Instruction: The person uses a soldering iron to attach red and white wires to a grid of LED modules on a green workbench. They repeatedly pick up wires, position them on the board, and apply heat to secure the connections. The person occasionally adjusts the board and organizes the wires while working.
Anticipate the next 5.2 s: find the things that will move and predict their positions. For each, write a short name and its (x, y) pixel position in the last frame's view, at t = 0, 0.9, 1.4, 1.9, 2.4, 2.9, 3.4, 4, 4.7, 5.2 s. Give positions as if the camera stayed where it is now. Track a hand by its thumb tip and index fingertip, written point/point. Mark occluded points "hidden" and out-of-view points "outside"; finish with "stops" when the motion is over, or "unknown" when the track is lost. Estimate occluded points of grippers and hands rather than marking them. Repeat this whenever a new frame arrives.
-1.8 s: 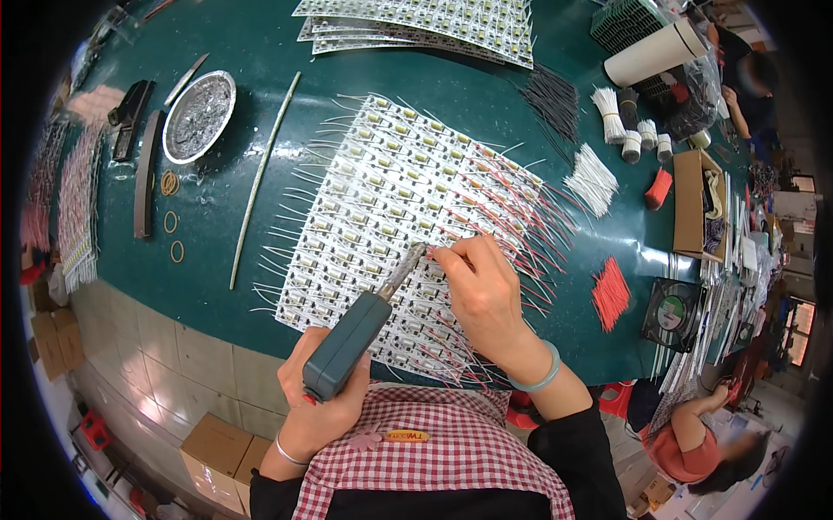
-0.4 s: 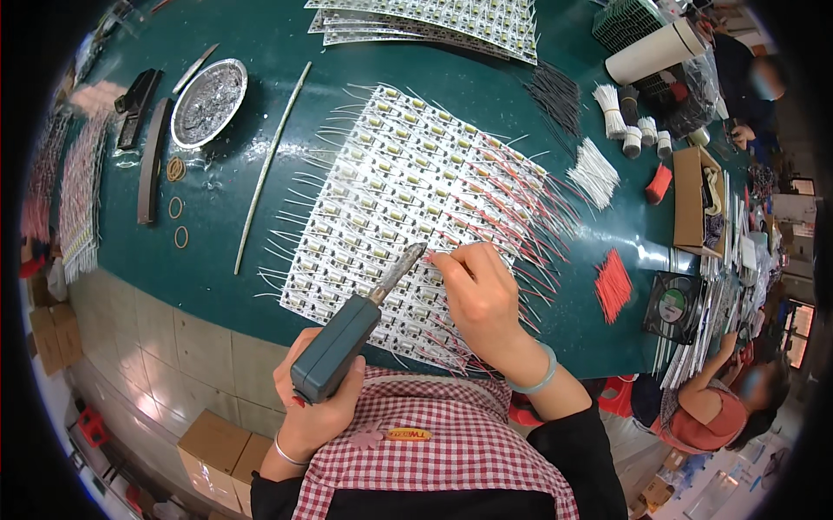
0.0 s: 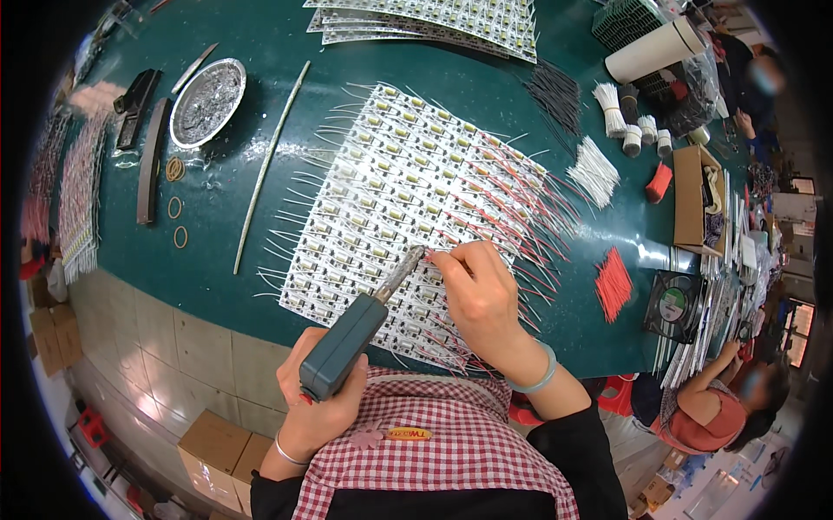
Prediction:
dark green soldering gun: (355, 330) (332, 342) (343, 349) (342, 350) (332, 357) (338, 363) (342, 362) (333, 367) (336, 375) (332, 376)
small bunch of red wires: (435, 253) (433, 272) (427, 271) (429, 268) (428, 278) (423, 287) (424, 287) (422, 287) (418, 302) (418, 301)
left hand: (359, 359)/(351, 345) (348, 372)/(339, 353) (351, 378)/(343, 360) (350, 378)/(343, 364) (346, 385)/(337, 365) (346, 391)/(338, 373) (351, 390)/(341, 375) (344, 396)/(336, 378) (344, 402)/(334, 386) (342, 402)/(335, 389)
right hand: (448, 275)/(440, 256) (453, 290)/(443, 273) (442, 287)/(433, 274) (442, 292)/(432, 272) (443, 292)/(434, 282) (435, 299)/(425, 291) (434, 299)/(425, 291) (436, 300)/(427, 290) (429, 311)/(421, 305) (428, 315)/(422, 304)

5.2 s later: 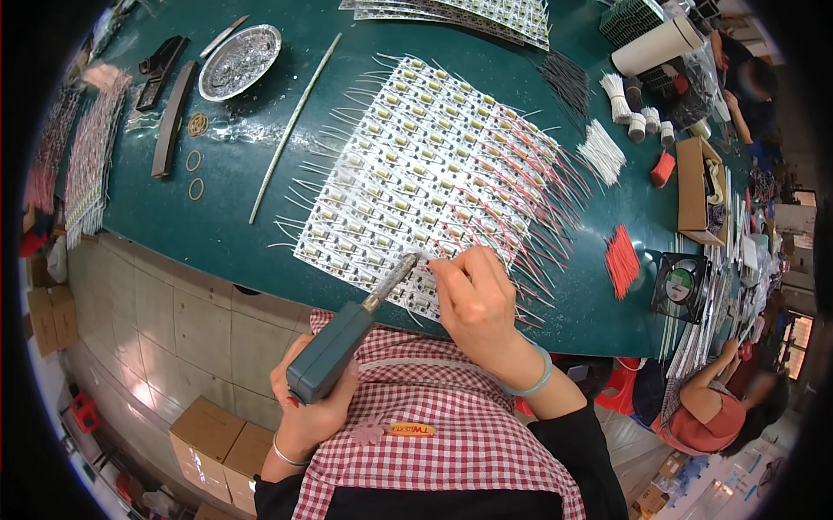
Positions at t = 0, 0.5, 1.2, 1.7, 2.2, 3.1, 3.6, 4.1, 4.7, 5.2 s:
dark green soldering gun: (341, 338) (332, 342) (336, 356) (333, 358) (315, 350) (300, 341) (314, 362) (327, 364) stops
small bunch of red wires: (435, 261) (433, 265) (426, 277) (427, 277) hidden hidden hidden hidden hidden hidden
short red wire: hidden hidden hidden hidden hidden (631, 260) (432, 285) (423, 289) stops
left hand: (350, 367)/(343, 352) (347, 371)/(337, 347) (346, 382)/(337, 365) (346, 382)/(336, 367) (335, 377)/(318, 355) (324, 367)/(305, 342) (336, 384)/(320, 364) (342, 390)/(331, 373) stops
right hand: (444, 277)/(439, 263) (441, 274)/(440, 266) (433, 288)/(429, 282) (432, 289)/(430, 284) (473, 293)/(473, 287) (630, 263)/(632, 262) (444, 298)/(444, 292) (429, 295)/(431, 294) stops

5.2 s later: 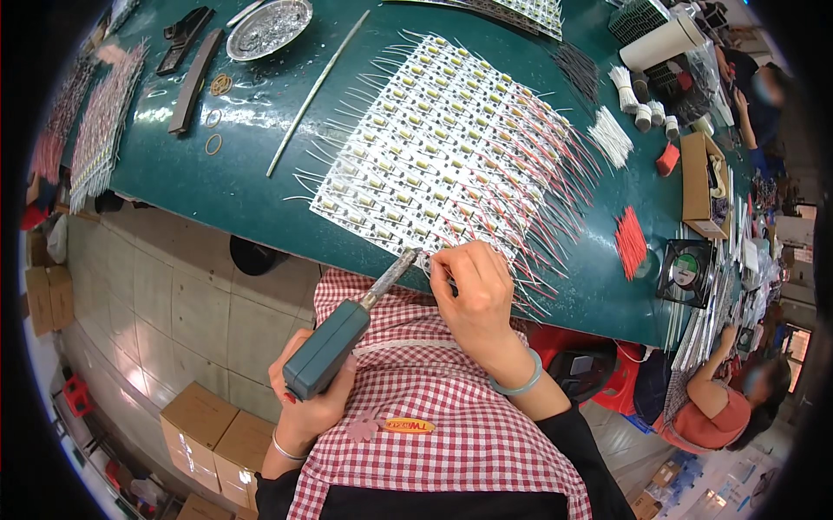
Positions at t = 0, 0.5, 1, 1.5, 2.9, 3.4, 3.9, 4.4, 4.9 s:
dark green soldering gun: (338, 335) (342, 333) (338, 333) (234, 279) (346, 322) (341, 325) (335, 324) (340, 324) (291, 312)
short red wire: (433, 259) (434, 257) (434, 253) (438, 255) (441, 241) (441, 239) (439, 239) (441, 240) hidden
left hand: (350, 361)/(340, 346) (349, 361)/(340, 345) (347, 358)/(338, 340) (257, 308)/(230, 287) (353, 349)/(349, 329) (349, 350)/(344, 331) (345, 350)/(341, 331) (348, 350)/(344, 336) (308, 341)/(286, 316)
right hand: (438, 266)/(442, 263) (437, 263)/(444, 263) (435, 258)/(442, 260) (436, 260)/(444, 260) (444, 244)/(452, 243) (446, 241)/(452, 240) (443, 242)/(449, 239) (442, 239)/(450, 238) (436, 237)/(443, 237)

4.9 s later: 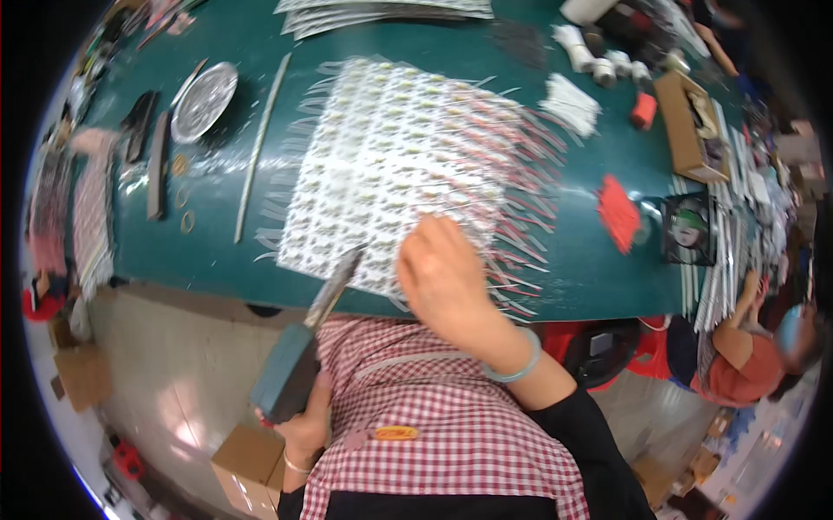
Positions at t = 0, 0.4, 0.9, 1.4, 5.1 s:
dark green soldering gun: (294, 356) (223, 257) hidden hidden hidden
left hand: (315, 378)/(291, 361) (255, 303)/(234, 290) (210, 248)/(178, 247) (190, 223)/(166, 225) (200, 195)/(181, 199)
right hand: (403, 260)/(408, 259) (380, 265)/(382, 256) (358, 281)/(352, 262) (376, 296)/(371, 277) (527, 124)/(533, 118)

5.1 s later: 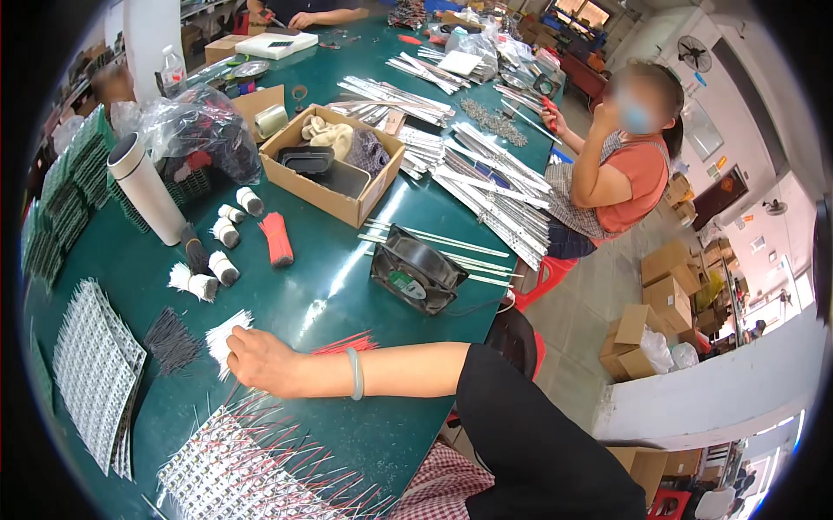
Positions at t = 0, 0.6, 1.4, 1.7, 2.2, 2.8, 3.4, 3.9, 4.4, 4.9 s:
dark green soldering gun: hidden hidden hidden hidden hidden hidden outside outside (224, 516) (228, 512)
small bunch of white wires: (230, 341) (229, 339) (236, 333) (245, 327) (270, 329) (288, 343) (222, 397) (212, 424) stops
right hand: (248, 371)/(245, 362) (245, 362)/(240, 357) (244, 347)/(236, 340) (255, 334)/(243, 334) (289, 343)/(289, 343) (296, 349)/(300, 344) (228, 405)/(210, 411) (223, 438)/(202, 434) stops

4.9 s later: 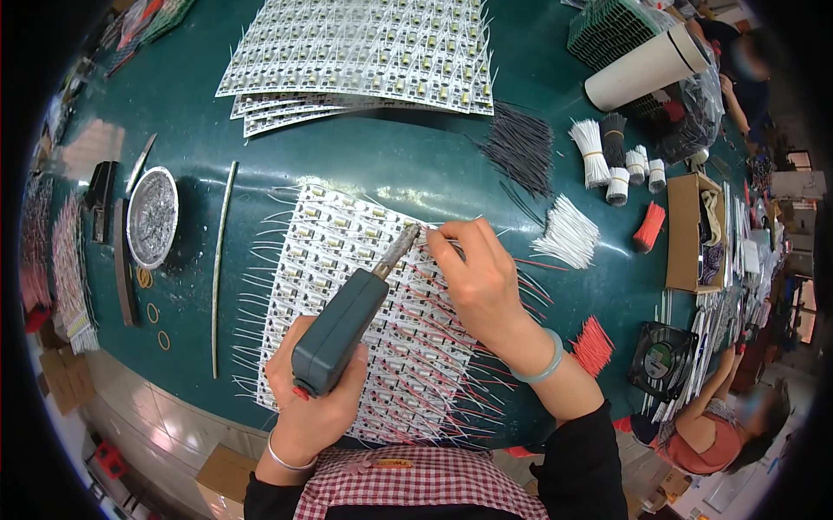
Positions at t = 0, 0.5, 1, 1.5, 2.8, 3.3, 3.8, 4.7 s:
dark green soldering gun: (349, 317) (329, 322) (323, 332) (333, 337) (334, 338) (326, 345) (327, 354) (307, 361)
small bunch of white wires: (432, 229) (431, 230) (432, 248) (426, 249) (425, 248) (426, 250) (420, 267) (419, 267)
left hand: (358, 349)/(347, 334) (351, 355)/(335, 333) (344, 366)/(322, 341) (349, 369)/(333, 354) (349, 370)/(338, 358) (342, 377)/(325, 352) (340, 385)/(324, 366) (330, 388)/(311, 365)
right hand: (445, 255)/(439, 235) (445, 256)/(438, 236) (442, 277)/(436, 250) (436, 276)/(431, 252) (436, 273)/(430, 253) (438, 279)/(432, 254) (431, 294)/(423, 273) (431, 292)/(423, 272)

